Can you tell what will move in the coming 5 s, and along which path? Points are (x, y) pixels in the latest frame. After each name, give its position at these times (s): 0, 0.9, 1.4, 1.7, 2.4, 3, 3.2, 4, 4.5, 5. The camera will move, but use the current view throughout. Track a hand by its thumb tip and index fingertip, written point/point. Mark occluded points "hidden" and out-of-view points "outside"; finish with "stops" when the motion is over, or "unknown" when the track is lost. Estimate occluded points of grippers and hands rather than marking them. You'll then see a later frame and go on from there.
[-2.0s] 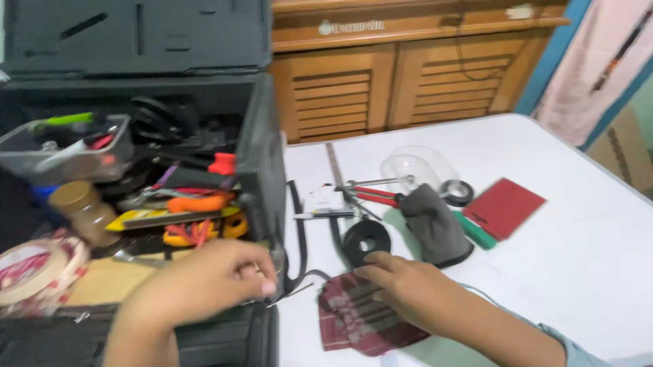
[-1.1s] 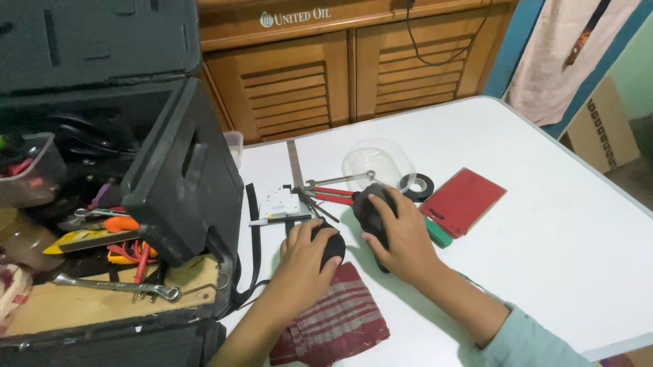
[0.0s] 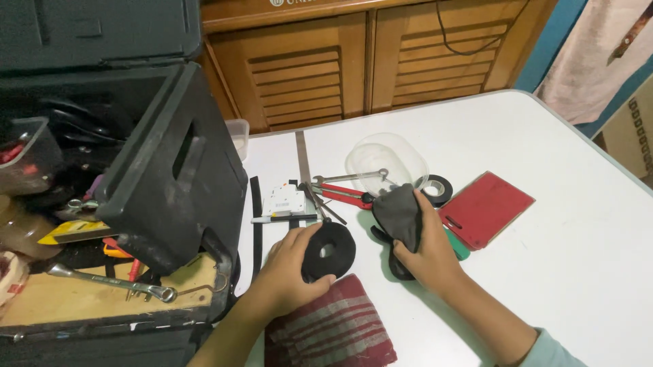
grey cloth with yellow-green lining: (398, 220) (404, 217) (403, 220) (404, 220) (403, 221) (393, 255) (398, 261) (403, 259) (404, 251) (402, 251)
large black strap roll: (328, 251) (370, 302) stops
large black-handled screwdriver with silver shaft: (317, 205) (317, 205) (328, 246) (333, 241) (356, 266) (356, 253) (358, 252) (368, 241) (384, 229) (383, 235)
black and white marker pen: (285, 218) (285, 218) (268, 223) (267, 223) (282, 237) stops
left hand: (331, 284)/(320, 224) (311, 240)/(340, 219) (319, 242)/(333, 237) (332, 240)/(339, 235) (352, 261)/(364, 254) (347, 256)/(362, 245) (353, 258)/(367, 249) (363, 270)/(381, 243) (399, 306)/(381, 251) (374, 277)/(367, 248)
right hand: (396, 243)/(418, 190) (404, 242)/(420, 193) (403, 244)/(417, 194) (403, 242)/(420, 193) (405, 245)/(418, 196) (396, 265)/(387, 226) (393, 270)/(379, 236) (396, 268)/(378, 234) (398, 256)/(388, 222) (395, 256)/(387, 222)

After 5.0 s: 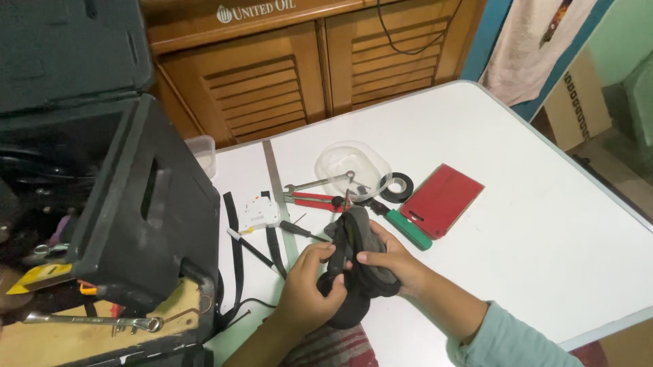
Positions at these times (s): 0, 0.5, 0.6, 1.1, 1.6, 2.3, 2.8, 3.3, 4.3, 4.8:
grey cloth with yellow-green lining: (367, 250) (363, 250) (354, 259) (364, 245) (366, 244) (386, 225) (373, 240) (376, 237) (384, 228) (374, 239)
large black-handled screwdriver with silver shaft: (341, 241) (336, 233) (335, 236) (338, 241) (340, 250) (345, 251) stops
left hand: (340, 280)/(331, 253) (323, 275)/(322, 246) (321, 275)/(323, 244) (333, 265)/(330, 253) (338, 267)/(336, 257) (341, 271)/(339, 257) stops
right hand: (359, 257)/(350, 224) (353, 269)/(360, 221) (353, 282)/(354, 230) (354, 257)/(369, 215) (365, 247)/(358, 229) (386, 216)/(380, 218) (372, 237)/(367, 228) (375, 232)/(369, 231) (389, 221)/(378, 227) (377, 231)/(371, 228)

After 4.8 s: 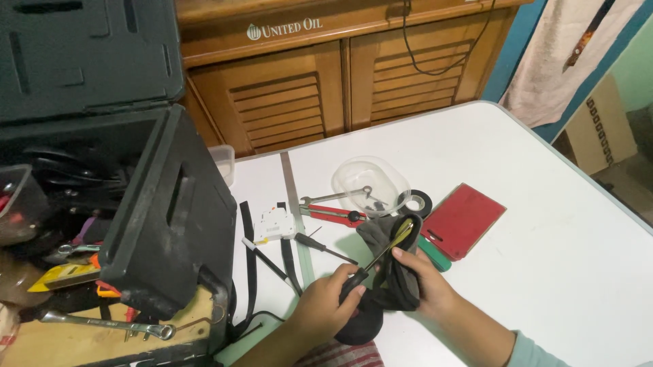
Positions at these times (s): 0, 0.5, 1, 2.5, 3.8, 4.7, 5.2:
grey cloth with yellow-green lining: (392, 257) (402, 248) (390, 257) (426, 232) (427, 231) (409, 249) (403, 289)
large black-handled screwdriver with silver shaft: (366, 268) (367, 270) (368, 269) (350, 259) (362, 266) (376, 271) (360, 283)
left hand: (361, 290)/(358, 276) (362, 291)/(359, 275) (362, 287)/(362, 273) (349, 274)/(347, 272) (351, 278)/(356, 287) (357, 287)/(360, 274) (353, 291)/(357, 289)
right hand: (396, 250)/(389, 246) (408, 240)/(396, 246) (389, 261)/(383, 250) (411, 240)/(422, 222) (418, 230)/(424, 219) (405, 251)/(403, 235) (391, 294)/(396, 268)

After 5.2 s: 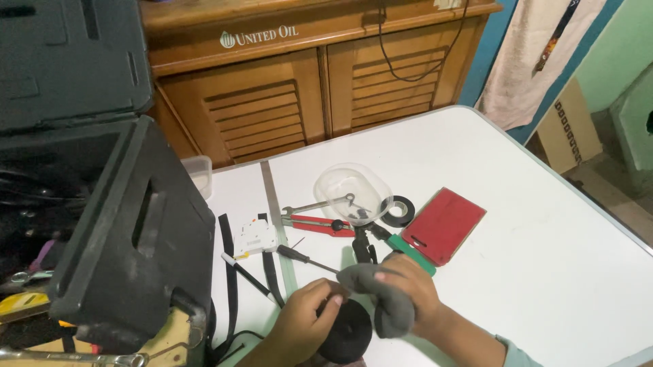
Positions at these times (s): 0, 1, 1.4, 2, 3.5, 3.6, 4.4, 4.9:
grey cloth with yellow-green lining: (384, 296) (351, 315) (358, 301) (400, 241) (370, 270) stops
large black-handled screwdriver with silver shaft: (344, 291) (337, 269) (346, 268) (350, 287) outside outside (112, 316) (75, 350)
left hand: (336, 299)/(340, 296) (338, 298)/(342, 294) (334, 292)/(343, 292) (341, 300)/(344, 303) outside outside outside/(72, 354) outside/(50, 360)
right hand: (374, 301)/(377, 274) (363, 318)/(341, 302) (367, 309)/(347, 284) (392, 257)/(399, 222) outside outside (110, 329)/(126, 327) outside/(65, 336)

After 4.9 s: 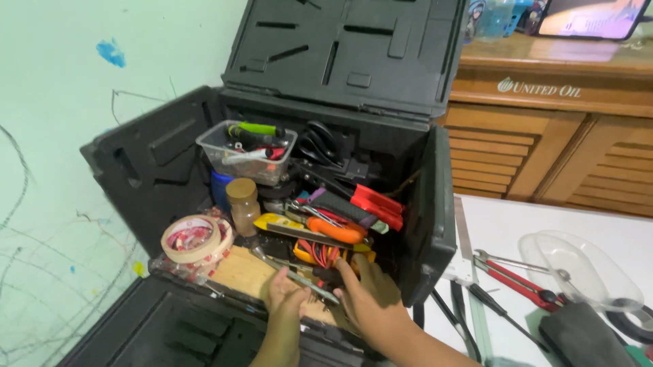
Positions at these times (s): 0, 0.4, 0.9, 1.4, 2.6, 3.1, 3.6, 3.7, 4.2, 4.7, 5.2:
grey cloth with yellow-green lining: (584, 338) (584, 338) (584, 338) (576, 321) (581, 325) (581, 324) (586, 324) (587, 323) (596, 323) (599, 329) (575, 343)
small black screwdriver: (500, 311) (500, 311) (500, 311) (500, 311) (500, 311) (486, 311) (483, 297) (480, 292) (499, 294) (523, 306) (509, 332)
left hand: (301, 289)/(286, 270) (333, 305)/(339, 299) outside (556, 350)/(553, 347) (478, 313)/(509, 290) (489, 314)/(503, 298) (492, 301)/(501, 296) (491, 297)/(494, 292) (520, 307)/(515, 301) (544, 312)/(540, 310) (550, 330)/(551, 337)
right hand: (337, 293)/(339, 260) (385, 359)/(382, 317) outside/(531, 344) (561, 345)/(594, 308) (578, 348)/(612, 306) (583, 347)/(613, 309) (601, 346)/(621, 312) (603, 346)/(623, 314) (612, 339)/(629, 314) (619, 352)/(636, 313) outside/(609, 322)

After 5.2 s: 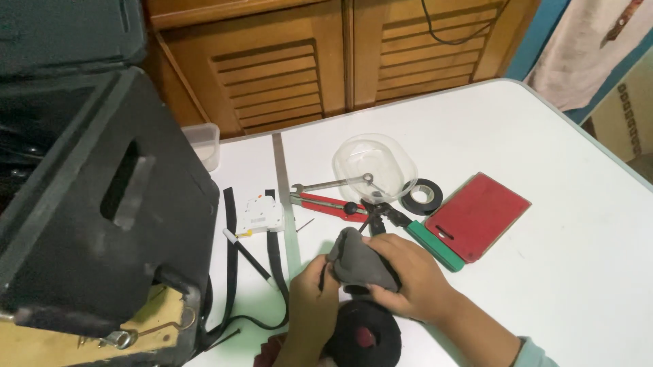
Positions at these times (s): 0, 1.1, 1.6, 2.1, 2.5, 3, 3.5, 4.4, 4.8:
grey cloth with yellow-green lining: (361, 263) (360, 260) (398, 221) (383, 253) (386, 254) (418, 230) (405, 239) (401, 255) (399, 256)
small black screwdriver: (326, 269) (328, 266) (347, 259) (355, 267) (360, 269) (355, 262) stops
left hand: (334, 263)/(341, 267) (339, 264)/(346, 268) (346, 267)/(351, 275) (355, 275)/(358, 274) (358, 278)/(356, 274) (350, 273)/(346, 272) (351, 273)/(346, 272) (351, 272)/(347, 273) (345, 268)/(349, 278)
right hand: (371, 287)/(366, 240) (372, 284)/(362, 231) (387, 239)/(407, 200) (389, 271)/(381, 230) (379, 258)/(373, 238) (437, 217)/(406, 215) (419, 226)/(393, 231) (434, 218)/(378, 240) (433, 222)/(379, 236)

